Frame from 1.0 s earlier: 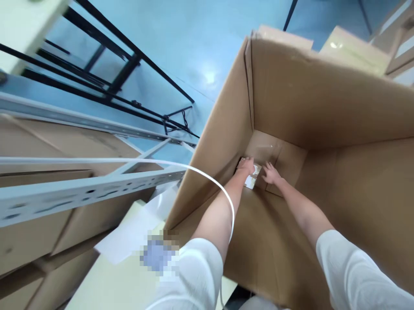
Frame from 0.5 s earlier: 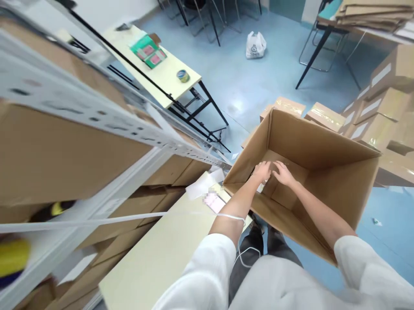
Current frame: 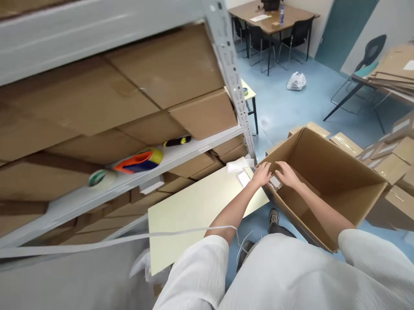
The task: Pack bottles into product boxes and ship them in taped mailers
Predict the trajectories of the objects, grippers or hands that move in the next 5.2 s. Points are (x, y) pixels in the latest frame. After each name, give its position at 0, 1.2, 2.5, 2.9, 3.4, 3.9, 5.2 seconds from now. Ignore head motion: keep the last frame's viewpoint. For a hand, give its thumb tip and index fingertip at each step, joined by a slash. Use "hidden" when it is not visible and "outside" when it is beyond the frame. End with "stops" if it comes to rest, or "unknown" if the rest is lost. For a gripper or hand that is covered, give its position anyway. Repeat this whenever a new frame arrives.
green product box with pink bottle picture: hidden outside outside outside outside outside (179, 221)
left hand: (269, 173)/(272, 164) outside outside outside outside outside (189, 226)/(193, 215)
right hand: (276, 171)/(274, 163) (135, 307)/(124, 308) outside outside outside outside (197, 230)/(199, 218)

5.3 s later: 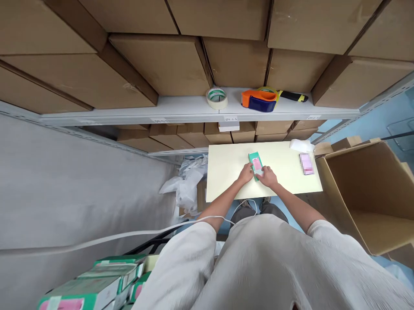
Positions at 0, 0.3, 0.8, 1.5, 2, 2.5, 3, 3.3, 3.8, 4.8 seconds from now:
green product box with pink bottle picture: (256, 165) (257, 166) (257, 165) (253, 164) (249, 165) (250, 165) (249, 165) stops
left hand: (252, 171)/(254, 165) (252, 163)/(251, 154) (254, 160)/(251, 151) (250, 168)/(247, 154) (248, 171)/(246, 156) (246, 170)/(245, 154) (245, 170)/(248, 156) (247, 170)/(253, 156) (247, 170)/(253, 159) (246, 171)/(244, 169)
right hand: (258, 174)/(262, 170) (262, 160)/(262, 154) (260, 159)/(260, 152) (254, 167)/(257, 152) (252, 169)/(251, 155) (254, 150)/(256, 148) (255, 156)/(251, 153) (251, 162)/(250, 157) (257, 158)/(252, 154) (250, 166)/(251, 164)

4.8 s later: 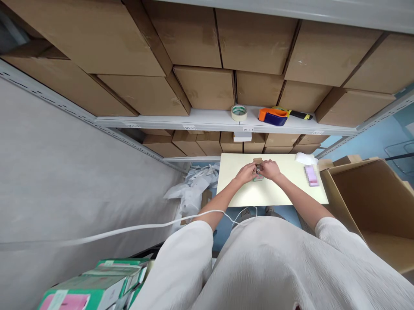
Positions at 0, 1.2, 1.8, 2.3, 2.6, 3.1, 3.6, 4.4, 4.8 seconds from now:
pale blue bottle: (258, 170) (259, 170) (262, 163) (263, 156) (261, 158) (261, 158) (262, 157) (262, 155) (262, 154)
round bottle lid with strap: (258, 168) (259, 168) (267, 155) (267, 144) (261, 141) (263, 142) (264, 141) (262, 138) (263, 136)
left hand: (257, 176)/(256, 174) (259, 177)/(260, 163) (260, 176)/(257, 158) (265, 165)/(261, 157) (264, 159)/(263, 159) (267, 164)/(262, 158) (264, 159)/(262, 156) (266, 160)/(261, 155) (264, 159)/(259, 153)
right hand: (260, 172)/(261, 170) (260, 174)/(260, 165) (267, 159)/(272, 152) (266, 145)/(274, 140) (265, 149)/(264, 147) (260, 149)/(265, 147) (264, 148)/(261, 149) (261, 149)/(261, 148) (266, 147)/(263, 150)

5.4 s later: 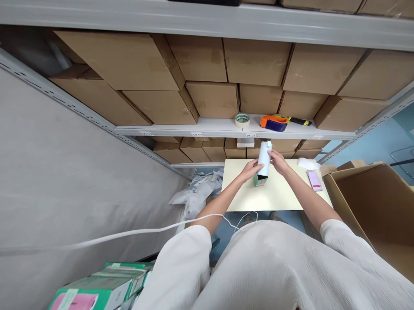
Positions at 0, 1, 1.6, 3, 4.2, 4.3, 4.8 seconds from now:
round bottle lid with strap: (267, 145) (271, 148) (260, 155) (263, 154) (265, 155) (265, 154) (272, 145)
right hand: (267, 151)/(266, 152) (268, 151)/(273, 148) (260, 164)/(260, 149) (265, 159)/(262, 142) (260, 160)/(256, 145) (260, 159)/(258, 144) (274, 141)/(270, 138)

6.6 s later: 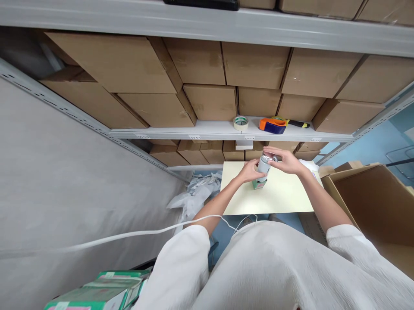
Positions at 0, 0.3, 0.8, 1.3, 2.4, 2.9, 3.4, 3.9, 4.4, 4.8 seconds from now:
left hand: (265, 174)/(265, 164) (266, 178)/(267, 167) (265, 170)/(262, 162) (266, 174)/(264, 164) (266, 176)/(266, 164) (265, 175)/(264, 165) (265, 174)/(265, 164) (258, 176)/(257, 164) (251, 179)/(253, 171) (250, 175)/(249, 170)
right hand: (266, 164)/(263, 151) (270, 167)/(263, 156) (267, 153)/(265, 148) (265, 162)/(263, 147) (266, 166)/(264, 152) (269, 167)/(260, 159) (264, 167)/(262, 157) (267, 161)/(268, 153) (268, 165)/(268, 158) (267, 162)/(266, 154)

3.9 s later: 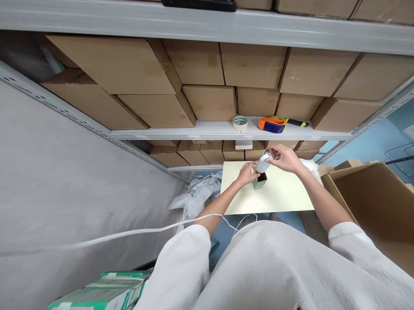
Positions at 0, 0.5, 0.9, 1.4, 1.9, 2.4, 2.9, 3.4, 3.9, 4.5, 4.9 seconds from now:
green product box with pink bottle picture: (259, 181) (255, 181) (255, 181) (253, 177) (252, 179) (252, 179) (251, 175) stops
pale blue bottle: (263, 164) (263, 166) (259, 164) (259, 168) (256, 174) (255, 174) (253, 173) (254, 172) hidden hidden hidden
round bottle lid with strap: (270, 155) (270, 158) (268, 156) (264, 162) (259, 169) (256, 171) (253, 172) (254, 172) hidden hidden hidden
left hand: (258, 175)/(257, 164) (251, 178)/(253, 171) (250, 174)/(249, 169) (244, 175)/(248, 171) (247, 175)/(250, 172) (247, 176)/(250, 173) (246, 177)/(248, 173) (246, 173)/(245, 167) (249, 173)/(248, 165) (253, 175)/(252, 170) (252, 174)/(253, 169)
right hand: (267, 159)/(267, 152) (268, 164)/(267, 157) (267, 161)/(266, 153) (266, 168)/(261, 159) (262, 173)/(254, 167) (256, 175)/(253, 169) (255, 176)/(252, 170) (264, 167)/(263, 165) (259, 173)/(257, 163) (261, 174)/(258, 169) (260, 173)/(258, 170)

